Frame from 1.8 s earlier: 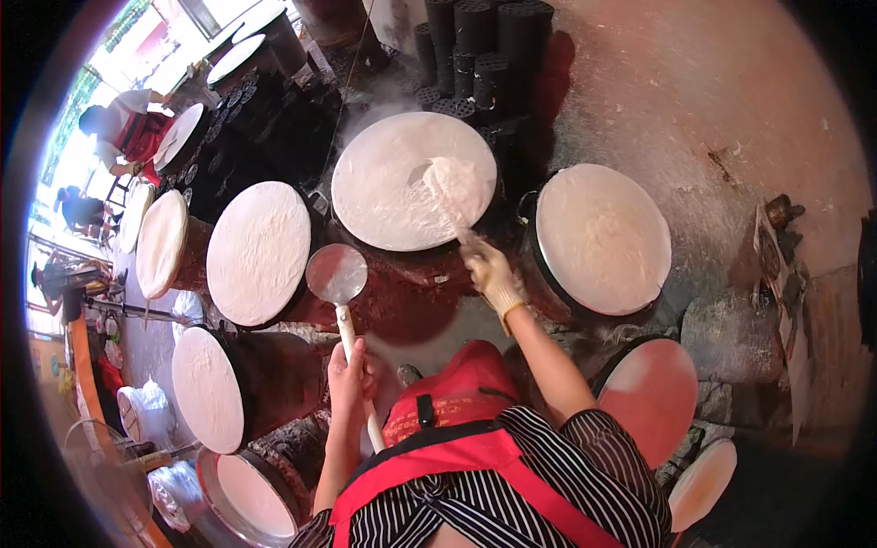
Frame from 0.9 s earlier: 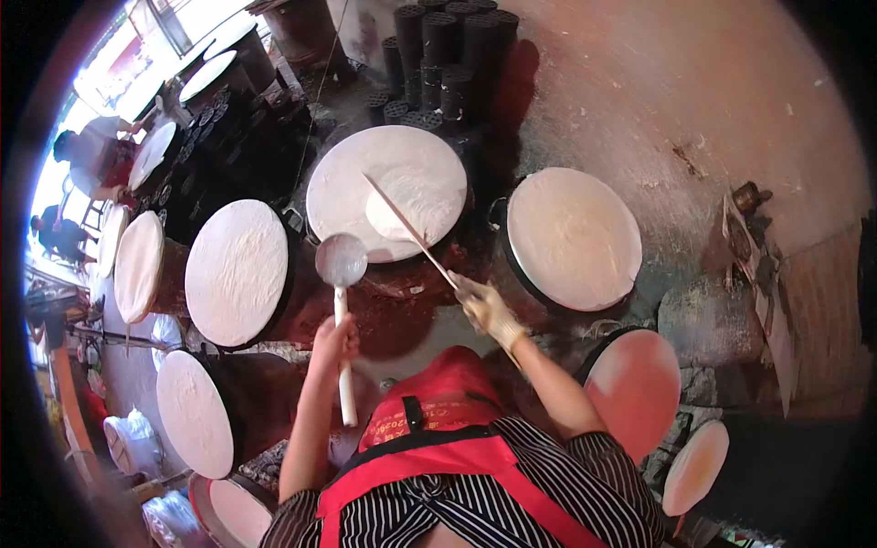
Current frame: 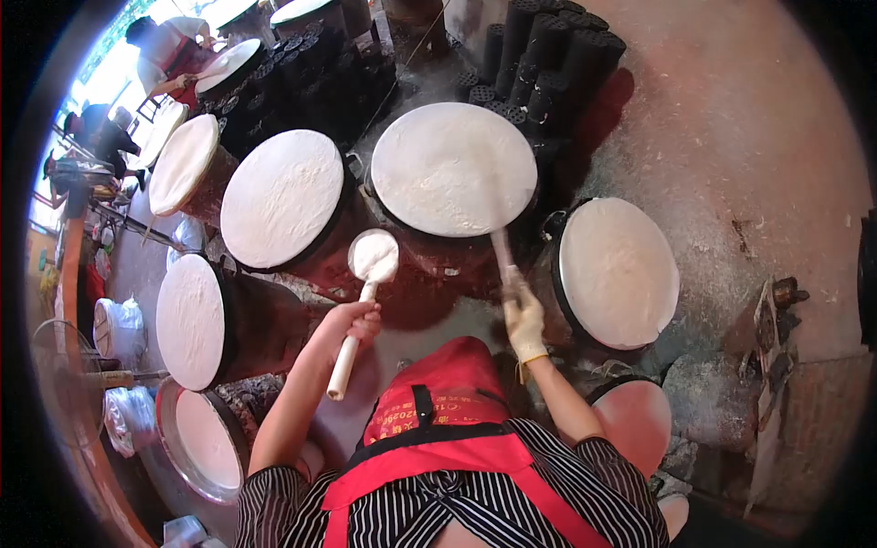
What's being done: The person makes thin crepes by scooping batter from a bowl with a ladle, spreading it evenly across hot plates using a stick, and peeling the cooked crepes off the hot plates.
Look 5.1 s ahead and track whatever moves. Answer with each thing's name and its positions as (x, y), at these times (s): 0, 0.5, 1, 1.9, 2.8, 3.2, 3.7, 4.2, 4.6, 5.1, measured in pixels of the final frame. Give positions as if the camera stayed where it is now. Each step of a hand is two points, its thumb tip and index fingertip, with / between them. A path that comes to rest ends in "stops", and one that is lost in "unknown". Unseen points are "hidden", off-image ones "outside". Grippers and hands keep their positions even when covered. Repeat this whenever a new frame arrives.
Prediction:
metal ladle with white handle: (366, 296) (329, 339) (357, 359) (361, 342) (498, 306) (548, 290) (596, 370) (609, 417) (698, 356) (668, 287)
long flat wooden spreading stick: (503, 253) (371, 274) (340, 378) (337, 359) (594, 231) (807, 462) outside outside (696, 427) (628, 352)
thin round crepe: (618, 271) (618, 271) (618, 271) (618, 271) (626, 271) (774, 381) outside (648, 536) stops
left hand: (371, 298)/(374, 302) (336, 339)/(337, 349) (367, 363)/(368, 366) (375, 349)/(375, 351) (496, 321)/(502, 320) (541, 299)/(545, 304) (588, 362)/(597, 373) (606, 418)/(609, 416) (686, 365)/(689, 355) (658, 295)/(657, 292)
right hand: (509, 290)/(512, 268) (405, 326)/(414, 309) (448, 273)/(448, 276) (415, 323)/(408, 322) (620, 270)/(623, 274) (795, 450)/(792, 454) outside outside (671, 482)/(691, 468) (593, 379)/(606, 379)

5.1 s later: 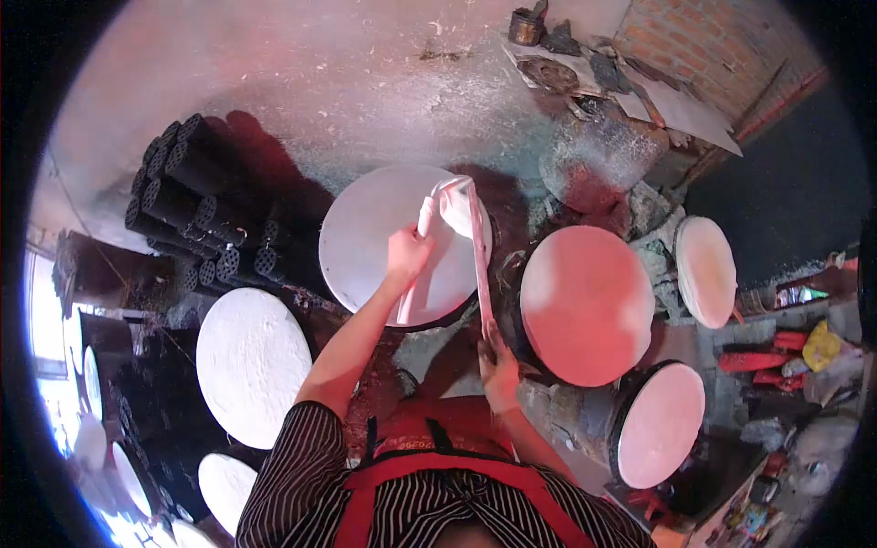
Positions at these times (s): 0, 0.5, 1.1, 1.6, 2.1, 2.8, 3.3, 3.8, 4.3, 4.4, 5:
metal ladle with white handle: (426, 216) (320, 224) (271, 368) (294, 390) (326, 408) (369, 433) (340, 422) (303, 498) (310, 489) (316, 490) (371, 466)
long flat wooden spreading stick: (482, 281) (460, 276) (458, 265) (431, 264) (430, 257) (421, 256) (446, 341) (317, 299) (401, 365) (421, 354) (426, 360)
left hand: (428, 236)/(426, 232) (331, 239)/(336, 250) (292, 377)/(292, 387) (321, 398)/(324, 394) (355, 412)/(354, 403) (399, 434)/(396, 427) (363, 439)/(368, 429) (326, 512)/(329, 503) (333, 507)/(337, 497) (338, 507)/(343, 497) (393, 483)/(398, 473)
right hand: (490, 335)/(499, 316) (450, 304)/(459, 289) (447, 284)/(451, 273) (452, 288)/(446, 272) (479, 272)/(462, 260) (469, 263)/(461, 263) (500, 373)/(489, 359) (320, 320)/(319, 314) (402, 383)/(401, 380) (414, 372)/(412, 370) (452, 378)/(448, 372)

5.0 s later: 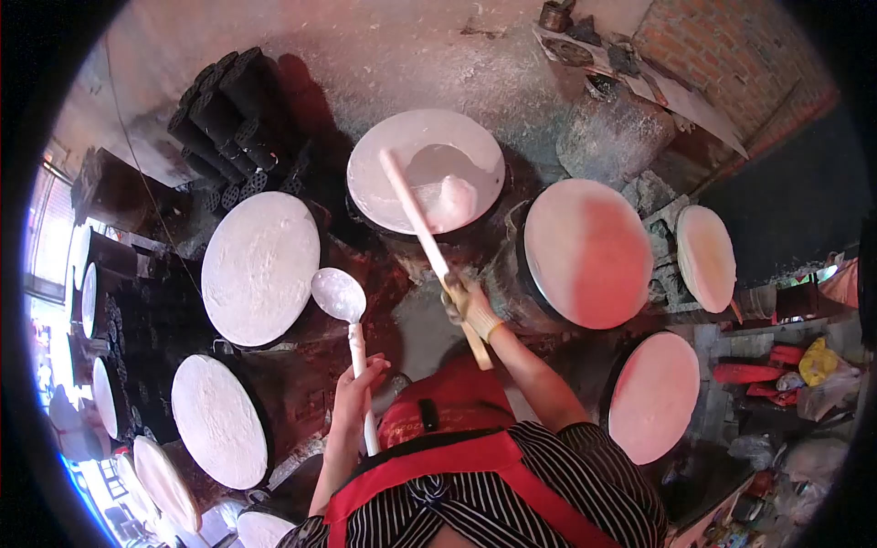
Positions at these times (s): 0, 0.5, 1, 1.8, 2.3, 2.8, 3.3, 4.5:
metal ladle with white handle: (356, 338) (399, 328) (370, 330) (362, 329) (376, 306) (408, 224) (346, 265) (496, 261)
long flat wooden spreading stick: (432, 252) (507, 174) (474, 211) (469, 209) (457, 216) (438, 245) (425, 254) (679, 168)
thin round crepe: (586, 253) (586, 253) (586, 253) (586, 253) (586, 253) (586, 253) (586, 253) (636, 226)
left hand: (375, 360)/(382, 355) (422, 350)/(428, 346) (395, 349)/(397, 343) (374, 342)/(372, 345) (387, 317)/(385, 324) (418, 221)/(416, 222) (354, 272)/(350, 277) (498, 268)/(499, 270)
right hand: (453, 272)/(451, 270) (504, 185)/(504, 181) (466, 221)/(472, 212) (469, 228)/(471, 212) (486, 253)/(478, 231) (463, 284)/(458, 283) (449, 298)/(448, 273) (687, 211)/(684, 213)

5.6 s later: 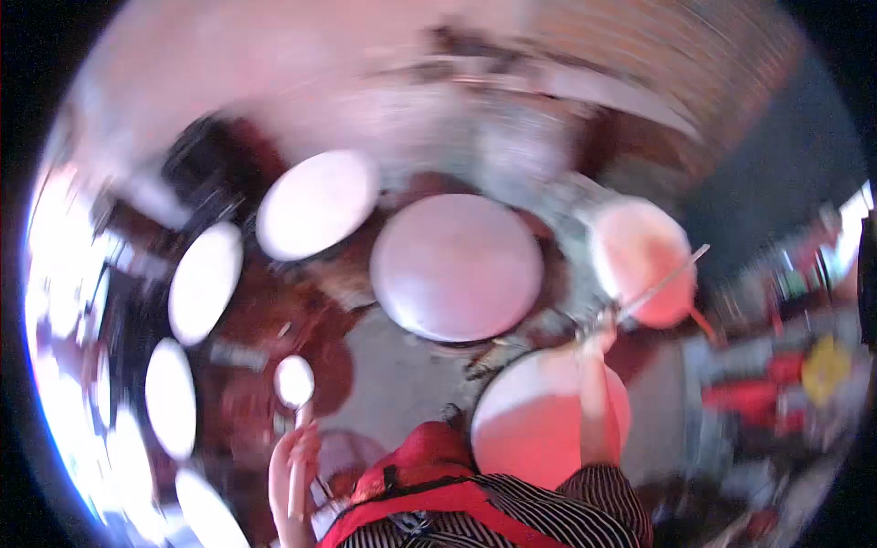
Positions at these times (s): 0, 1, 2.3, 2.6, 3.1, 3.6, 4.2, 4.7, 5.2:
metal ladle with white handle: (303, 418) outside hidden outside (213, 453) (465, 268) (429, 187) (312, 246) (295, 268)
long flat wooden spreading stick: (641, 299) outside outside outside (425, 392) (512, 327) (477, 308) (428, 290) (444, 317)
left hand: (294, 428)/(307, 423) outside unknown
right hand: (609, 304)/(602, 305) outside outside outside (461, 469)/(452, 451) (514, 362)/(520, 342) (461, 323)/(476, 315) (416, 296)/(421, 291) (430, 328)/(444, 321)

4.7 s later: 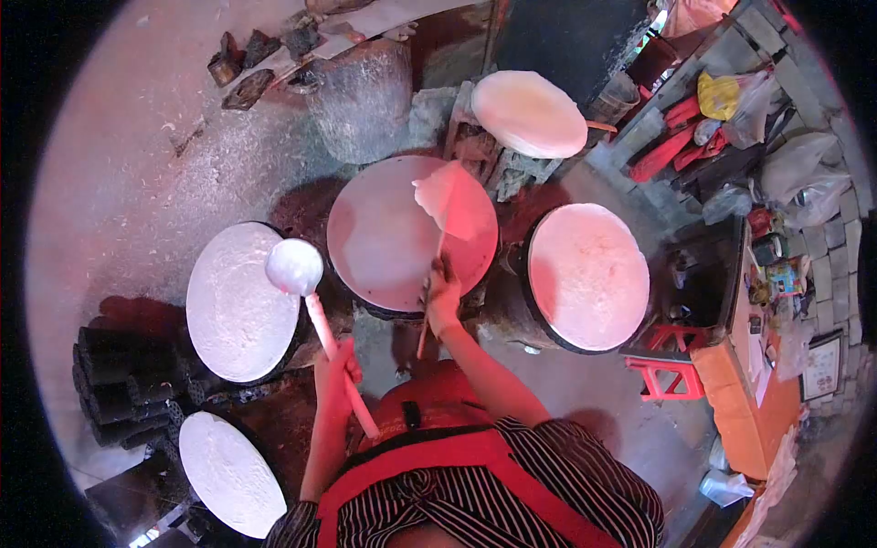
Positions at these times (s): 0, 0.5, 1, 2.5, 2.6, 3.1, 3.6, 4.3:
metal ladle with white handle: (315, 311) (314, 350) (343, 381) (398, 402) (387, 407) (329, 504) (337, 493) (388, 466)
long flat wooden spreading stick: (440, 249) (471, 258) (481, 234) (480, 294) (469, 309) (322, 275) (395, 332) (457, 312)
left hand: (350, 337)/(349, 346) (344, 369)/(345, 376) (374, 388)/(374, 389) (427, 419)/(425, 408) (414, 426)/(414, 416) (361, 515)/(359, 505) (362, 503)/(367, 494) (415, 479)/(418, 469)
right hand: (436, 262)/(433, 256) (471, 274)/(471, 262) (483, 247)/(479, 239) (511, 314)/(500, 303) (516, 343)/(502, 328) (319, 291)/(319, 280) (389, 354)/(389, 342) (457, 327)/(456, 324)

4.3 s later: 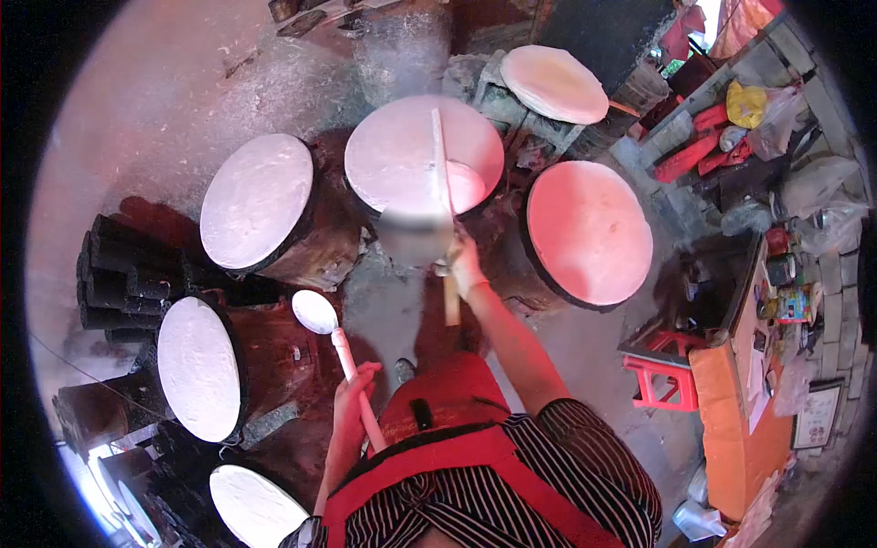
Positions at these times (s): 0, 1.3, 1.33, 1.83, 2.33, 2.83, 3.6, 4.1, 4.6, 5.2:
metal ladle with white handle: (343, 348) (418, 277) (418, 276) (419, 220) (377, 247) (385, 297) (530, 343) (593, 302) (551, 196) (452, 100)
long flat wooden spreading stick: (447, 212) (487, 192) (499, 188) (477, 224) (453, 234) (458, 267) (608, 168) (613, 145) (676, 53) (525, 87)
thin round crepe: (589, 233) (589, 233) (589, 233) (589, 233) (589, 233) (589, 233) (589, 233) (574, 236) (628, 121) (556, 77)
left hand: (366, 369)/(373, 362) (427, 293)/(430, 296) (426, 292)/(430, 295) (433, 223)/(432, 227) (377, 252)/(382, 257) (389, 323)/(390, 326) (525, 354)/(538, 346) (588, 320)/(602, 305) (548, 207)/(559, 204) (450, 109)/(458, 109)
right hand: (444, 226)/(444, 225) (493, 216)/(491, 200) (497, 212)/(495, 197) (490, 259)/(486, 248) (481, 268)/(474, 258) (491, 320)/(491, 296) (619, 203)/(616, 206) (635, 174)/(636, 175) (691, 70)/(692, 63) (560, 93)/(559, 83)

